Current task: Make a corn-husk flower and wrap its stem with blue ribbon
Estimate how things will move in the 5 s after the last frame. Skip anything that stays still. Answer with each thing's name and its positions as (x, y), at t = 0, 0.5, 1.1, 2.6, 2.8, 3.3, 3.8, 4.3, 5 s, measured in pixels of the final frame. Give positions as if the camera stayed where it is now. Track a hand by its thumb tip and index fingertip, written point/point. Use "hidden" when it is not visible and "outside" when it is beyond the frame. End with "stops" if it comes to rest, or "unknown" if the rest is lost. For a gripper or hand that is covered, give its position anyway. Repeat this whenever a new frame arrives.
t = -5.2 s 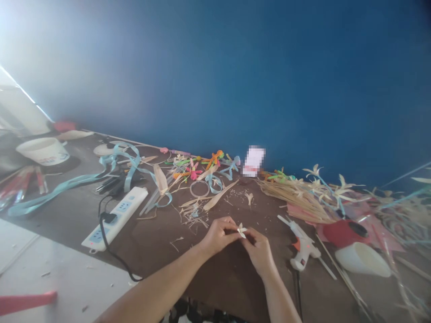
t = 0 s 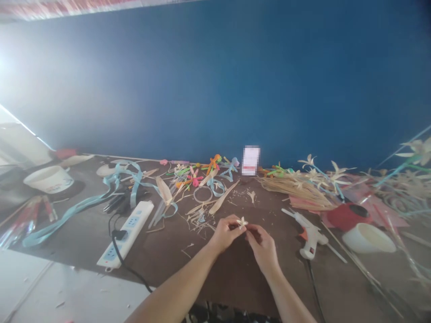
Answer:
small corn-husk flower: (242, 223) (245, 224) (246, 228) (249, 230) (249, 229) (251, 234) (255, 242) (254, 240) (247, 225)
left hand: (246, 228)/(248, 227) (248, 230)/(248, 229) (248, 231)/(249, 232) (249, 231)/(251, 234) (249, 230)/(251, 234) (250, 234)/(253, 237) (251, 239)/(256, 243) (251, 238)/(255, 244) (247, 229)/(248, 229)
right hand: (248, 232)/(246, 227) (249, 231)/(248, 231) (249, 233)/(247, 233) (256, 230)/(256, 238) (255, 230)/(256, 238) (257, 230)/(254, 227) (258, 228)/(258, 235) (256, 232)/(257, 238) (259, 227)/(256, 233)

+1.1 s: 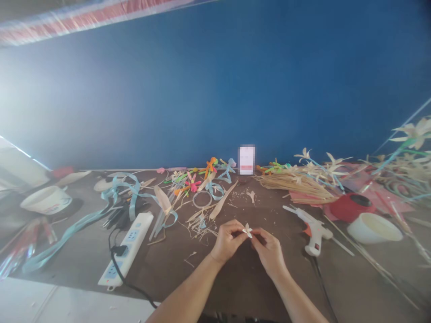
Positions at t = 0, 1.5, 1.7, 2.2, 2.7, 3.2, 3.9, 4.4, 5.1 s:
small corn-husk flower: (247, 231) (250, 233) (250, 232) (253, 237) (257, 244) (256, 243) (248, 228) (251, 233) (249, 227)
left hand: (249, 234)/(250, 235) (250, 234)/(253, 236) (249, 233)/(252, 236) (251, 237)/(255, 240) (253, 242)/(258, 245) (252, 241)/(257, 247) (248, 232)/(249, 232) (251, 234)/(253, 236) (249, 232)/(250, 231)
right hand: (250, 236)/(249, 236) (257, 233)/(258, 240) (256, 232)/(258, 240) (258, 232)/(255, 230) (258, 230)/(260, 237) (257, 234)/(259, 240) (260, 229)/(258, 235) (256, 231)/(257, 238) (292, 203)/(288, 202)

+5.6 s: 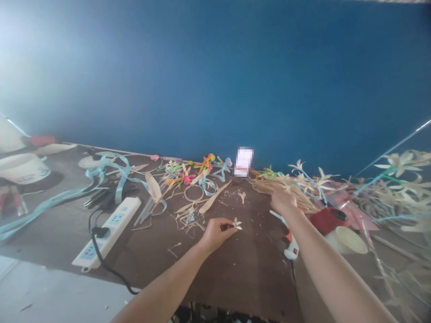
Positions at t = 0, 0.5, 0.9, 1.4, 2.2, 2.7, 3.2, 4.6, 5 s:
right hand: (273, 202)/(274, 199) (259, 198)/(257, 199) (245, 215)/(244, 216) (242, 220)/(240, 220) (242, 222)/(239, 222) (241, 225)/(240, 216) (246, 224)/(247, 224) (237, 226)/(237, 225) (235, 227)/(234, 225)

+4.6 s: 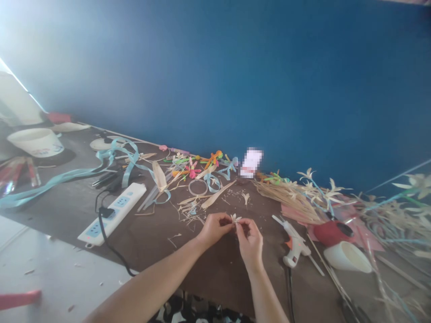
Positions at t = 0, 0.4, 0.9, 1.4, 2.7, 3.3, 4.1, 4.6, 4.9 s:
small corn-husk flower: (235, 219) (234, 219) (233, 222) (237, 226) (237, 224) (239, 226) (239, 230) (235, 222) (236, 223)
left hand: (234, 226)/(234, 225) (234, 223)/(234, 221) (236, 226)/(235, 224) (239, 236)/(241, 231) (240, 228)/(240, 230) (241, 231)/(242, 233) (243, 241)/(241, 237) (241, 233)/(240, 232) (239, 231)/(236, 233)
right hand: (239, 225)/(239, 224) (238, 226)/(237, 223) (236, 226)/(234, 225) (239, 231)/(238, 233) (248, 222)/(246, 230) (249, 220)/(246, 228) (249, 222)/(246, 230) (253, 220)/(249, 225) (250, 220)/(246, 226)

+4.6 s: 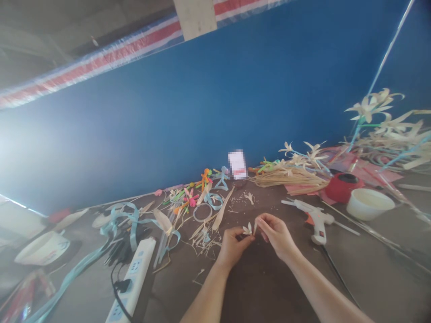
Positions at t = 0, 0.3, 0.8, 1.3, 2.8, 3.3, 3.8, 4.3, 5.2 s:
small corn-husk flower: (248, 230) (249, 229) (241, 224) (236, 220) (255, 211) stops
short pale stick: (255, 227) (254, 226) (256, 228) (261, 221) (276, 200) stops
left hand: (255, 237)/(255, 237) (253, 237)/(252, 240) (246, 228)/(247, 229) (243, 224)/(243, 225) (207, 203)/(209, 202) (209, 199)/(210, 200) (179, 194)/(180, 190) unknown
right hand: (258, 219)/(259, 225) (255, 221)/(256, 228) (258, 218)/(258, 225) (261, 215)/(261, 219) (255, 215)/(260, 205) (253, 214)/(251, 211) (239, 222)/(239, 224) (245, 215)/(243, 209) (240, 255)/(237, 261)

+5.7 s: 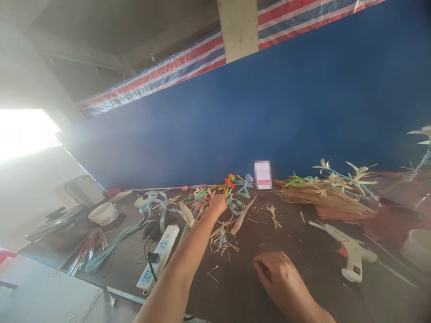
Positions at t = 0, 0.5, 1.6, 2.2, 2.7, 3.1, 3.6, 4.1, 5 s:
flower stem with blue ribbon: (232, 203) (225, 188) (274, 236) (266, 236) (265, 233) (264, 232) (265, 234) (254, 225) (255, 226)
left hand: (226, 205)/(226, 202) (218, 183)/(220, 184) (271, 231)/(275, 234) (265, 236)/(267, 237) (264, 233)/(266, 234) (263, 231)/(265, 231) (263, 233)/(265, 232) (255, 225)/(256, 226) (256, 225)/(256, 225)
right hand: (261, 264)/(257, 268) (270, 262)/(266, 265) (338, 310)/(326, 286) (267, 237)/(273, 243) (269, 235)/(273, 239) (268, 233)/(270, 235) (270, 234)/(272, 238) (284, 216)/(285, 216) (274, 214)/(278, 218)

